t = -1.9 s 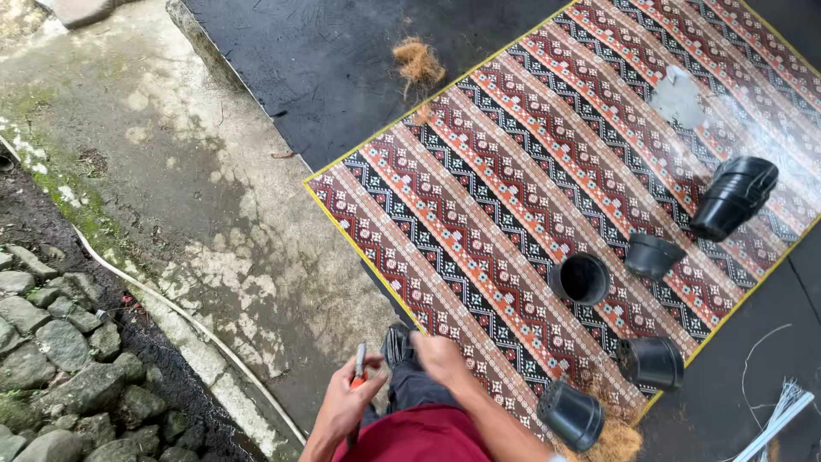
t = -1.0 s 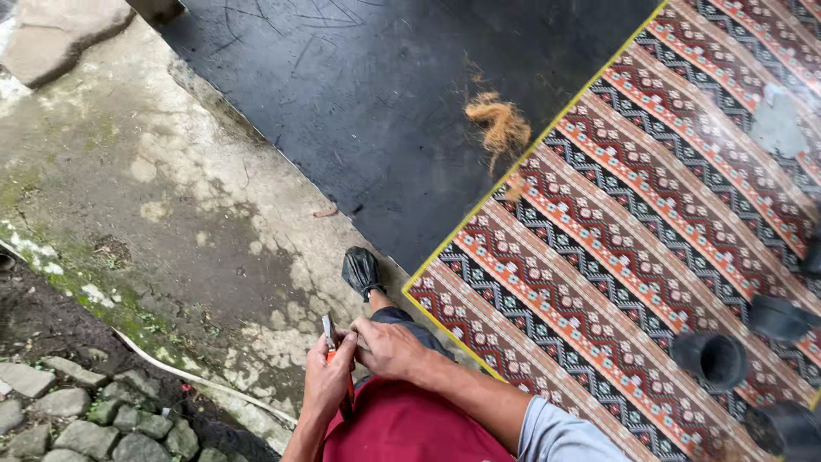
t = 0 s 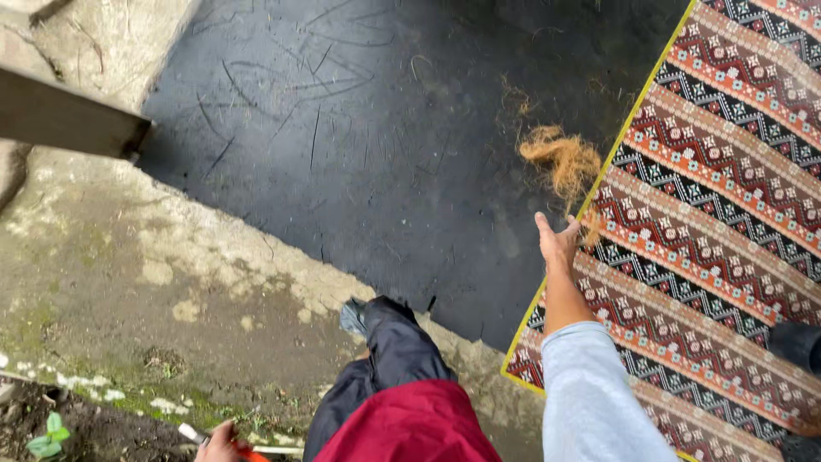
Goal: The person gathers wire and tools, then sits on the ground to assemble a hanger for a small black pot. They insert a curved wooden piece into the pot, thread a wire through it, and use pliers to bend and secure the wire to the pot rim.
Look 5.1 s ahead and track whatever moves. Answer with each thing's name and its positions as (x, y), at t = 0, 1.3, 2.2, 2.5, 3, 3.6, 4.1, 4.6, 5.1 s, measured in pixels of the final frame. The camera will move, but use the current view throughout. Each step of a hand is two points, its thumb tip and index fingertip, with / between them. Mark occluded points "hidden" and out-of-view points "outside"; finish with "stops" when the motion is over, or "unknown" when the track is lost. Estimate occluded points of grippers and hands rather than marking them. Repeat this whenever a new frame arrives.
orange-handled pliers: (233, 449) (172, 388) outside outside outside outside outside outside outside
clump of brown coconut fiber: (563, 157) (356, 203) (107, 98) (130, 41) (200, 6) outside outside outside outside
short piece of thin wire: hidden (205, 373) outside hidden hidden hidden hidden hidden hidden
left hand: (233, 389)/(235, 397) (174, 369)/(185, 371) outside outside outside outside outside outside outside
right hand: (533, 197)/(578, 200) (317, 210)/(325, 194) (11, 91)/(34, 69) (18, 6)/outside outside outside outside outside outside

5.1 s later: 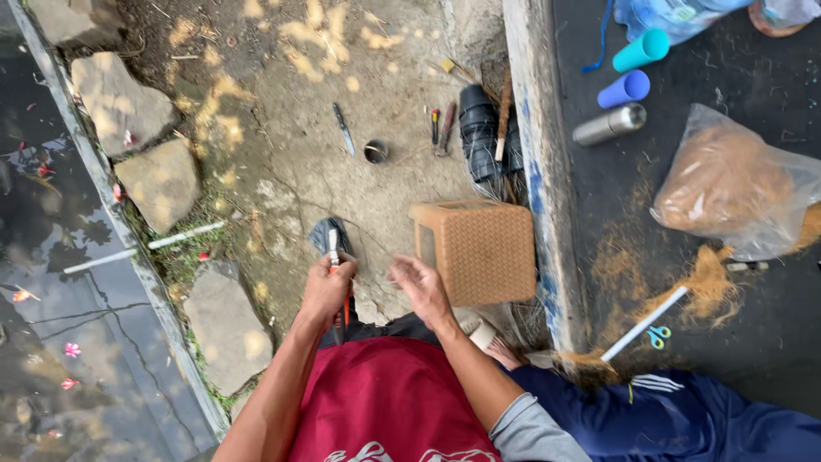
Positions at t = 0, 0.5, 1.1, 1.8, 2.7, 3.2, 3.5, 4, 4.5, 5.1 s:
orange-handled pliers: (336, 271) (237, 123) outside (314, 69) (326, 124) (327, 138) (334, 144) (340, 149) (339, 144) (340, 136)
short piece of thin wire: hidden (281, 119) hidden hidden hidden hidden hidden hidden hidden (337, 90)
left hand: (363, 248)/(364, 252) (264, 85)/(265, 92) outside (304, 48)/(308, 55) (329, 110)/(331, 119) (328, 124)/(331, 131) (333, 130)/(335, 136) (337, 136)/(339, 144) (337, 133)/(330, 144) (333, 91)/(331, 96)
right hand: (384, 257)/(380, 243) (268, 100)/(267, 106) outside outside (389, 35)/(390, 32) (404, 50)/(406, 48) (397, 41)/(398, 38) (392, 37)/(395, 35) (349, 44)/(349, 45) (338, 87)/(335, 90)

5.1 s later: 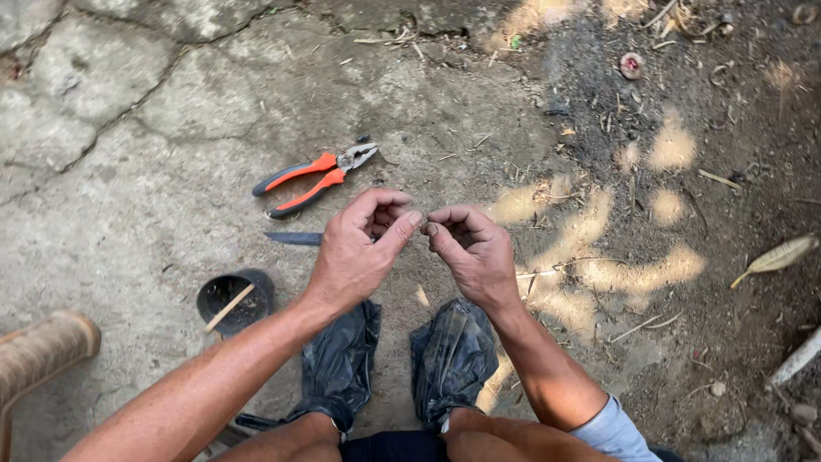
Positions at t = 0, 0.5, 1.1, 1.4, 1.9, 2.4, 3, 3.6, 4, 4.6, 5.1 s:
small black pot with curved bamboo strip: (236, 302) (236, 302) (236, 302) (236, 302) (270, 292) (262, 333) (280, 332) (314, 340) (329, 340) (339, 352) (334, 356)
short piece of thin wire: (422, 227) hidden hidden hidden hidden (303, 340) (345, 312) (377, 314) (383, 304) (382, 324) (374, 323)
left hand: (415, 220)/(410, 206) (348, 230)/(350, 230) (347, 321)/(346, 332) (281, 343)/(267, 329) (276, 324)/(281, 297) (287, 374)/(288, 312) (299, 355)/(298, 307) (335, 359)/(339, 317) (347, 359)/(354, 320) (360, 369)/(368, 332) (366, 364)/(361, 334)
right hand: (432, 230)/(433, 218) (409, 247)/(412, 235) (397, 269)/(392, 261) (416, 272)/(407, 259) (378, 326)/(354, 312) (347, 350)/(309, 347) (364, 326)/(353, 305) (387, 303)/(388, 288) (397, 304)/(397, 300) (405, 310)/(383, 314) (395, 320)/(365, 305)

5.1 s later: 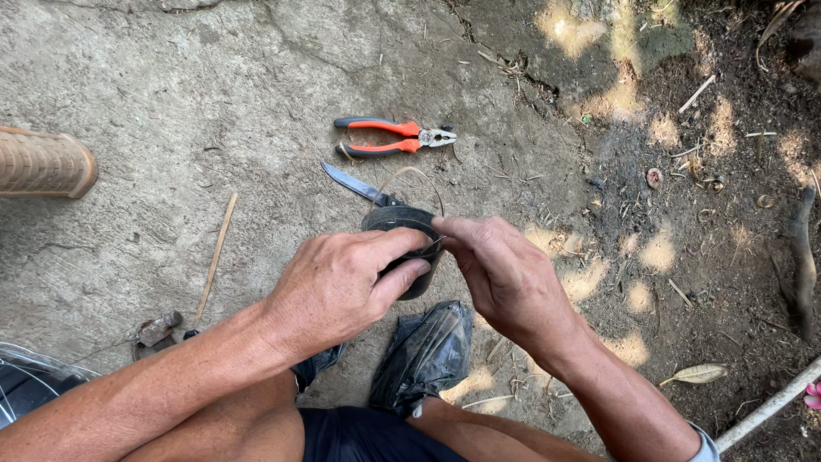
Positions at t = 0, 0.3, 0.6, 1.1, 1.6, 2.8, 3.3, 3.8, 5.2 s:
small black pot with curved bamboo strip: (404, 249) (410, 260) (417, 267) (422, 281) (431, 310) (435, 323) (428, 297) (425, 247) (420, 291)
short piece of thin wire: (435, 244) (433, 248) (437, 252) hidden hidden hidden (466, 277) (482, 254) (418, 282)
left hand: (422, 270)/(421, 248) (427, 267)/(421, 259) (438, 273)/(426, 262) (442, 274)/(448, 258) (446, 302)/(430, 305) (445, 306)/(413, 335) (438, 335)/(429, 294) (396, 290)/(401, 283) (404, 349)/(413, 258)
right hand: (451, 250)/(440, 222) (448, 254)/(440, 234) (443, 251)/(444, 234) (444, 261)/(450, 254) (427, 286)/(442, 271) (429, 297)/(451, 287) (455, 268)/(467, 265) (494, 231)/(499, 229) (432, 294)/(428, 273)

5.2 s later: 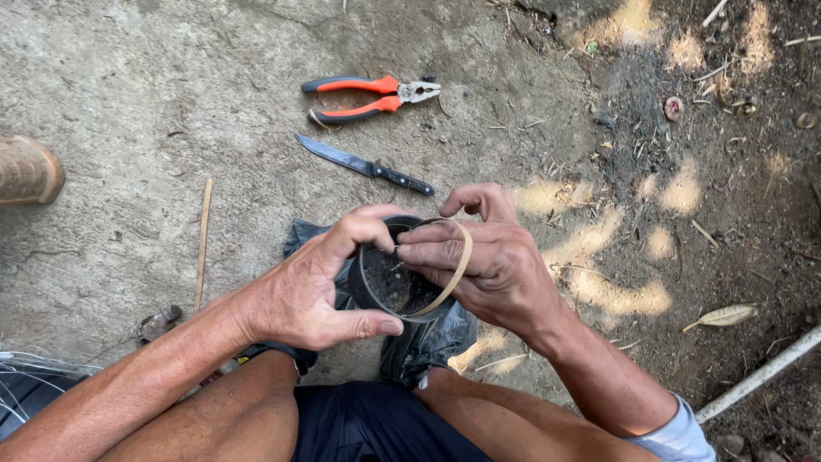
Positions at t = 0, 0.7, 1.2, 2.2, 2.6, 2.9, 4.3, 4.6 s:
small black pot with curved bamboo strip: (402, 271) (399, 287) (373, 293) (382, 303) (387, 294) (393, 286) (399, 315) (400, 316)
short piece of thin wire: (398, 262) (397, 294) (404, 283) (417, 263) (424, 236) (429, 246) (424, 265) (423, 266)
left hand: (390, 334)/(389, 237) (356, 329)/(400, 220) (319, 275)/(409, 242) (365, 236)/(411, 254) (371, 226)/(424, 242) (380, 216)/(431, 231) (392, 264)/(460, 264) (394, 257)/(458, 259)
right hand: (415, 273)/(406, 251) (416, 294)/(406, 281) (474, 216)/(478, 199) (420, 264)/(425, 244) (423, 252)/(434, 228) (435, 243)/(445, 228) (421, 283)/(447, 273) (428, 296)/(449, 277)

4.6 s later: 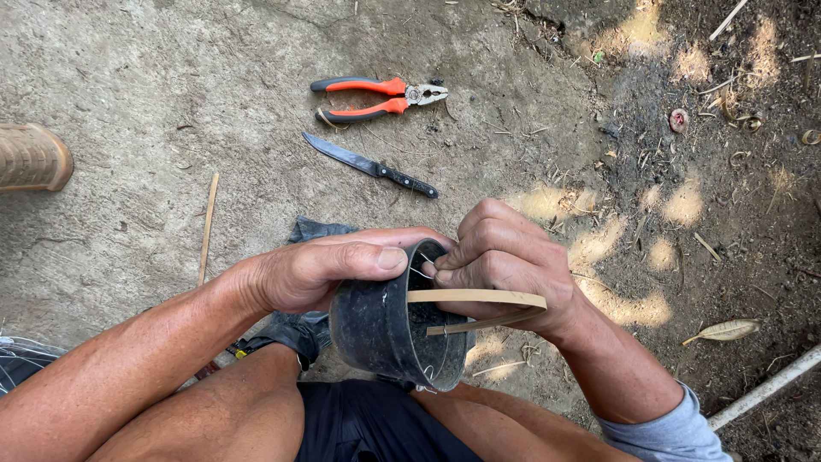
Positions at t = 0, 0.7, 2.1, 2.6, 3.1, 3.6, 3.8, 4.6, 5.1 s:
left hand: (396, 256)/(458, 262) (395, 254)/(455, 263) (391, 256)/(443, 274) (399, 249)/(447, 271) (405, 248)/(451, 267) (403, 250)/(451, 273) (406, 250)/(453, 273) (410, 262)/(451, 285) (408, 263)/(443, 292)
right hand: (427, 297)/(449, 278) (423, 295)/(449, 281) (422, 304)/(420, 280) (435, 310)/(430, 269) (433, 307)/(425, 277) (432, 302)/(420, 274) (430, 306)/(421, 277) (423, 293)/(433, 274) (428, 284)/(432, 278)

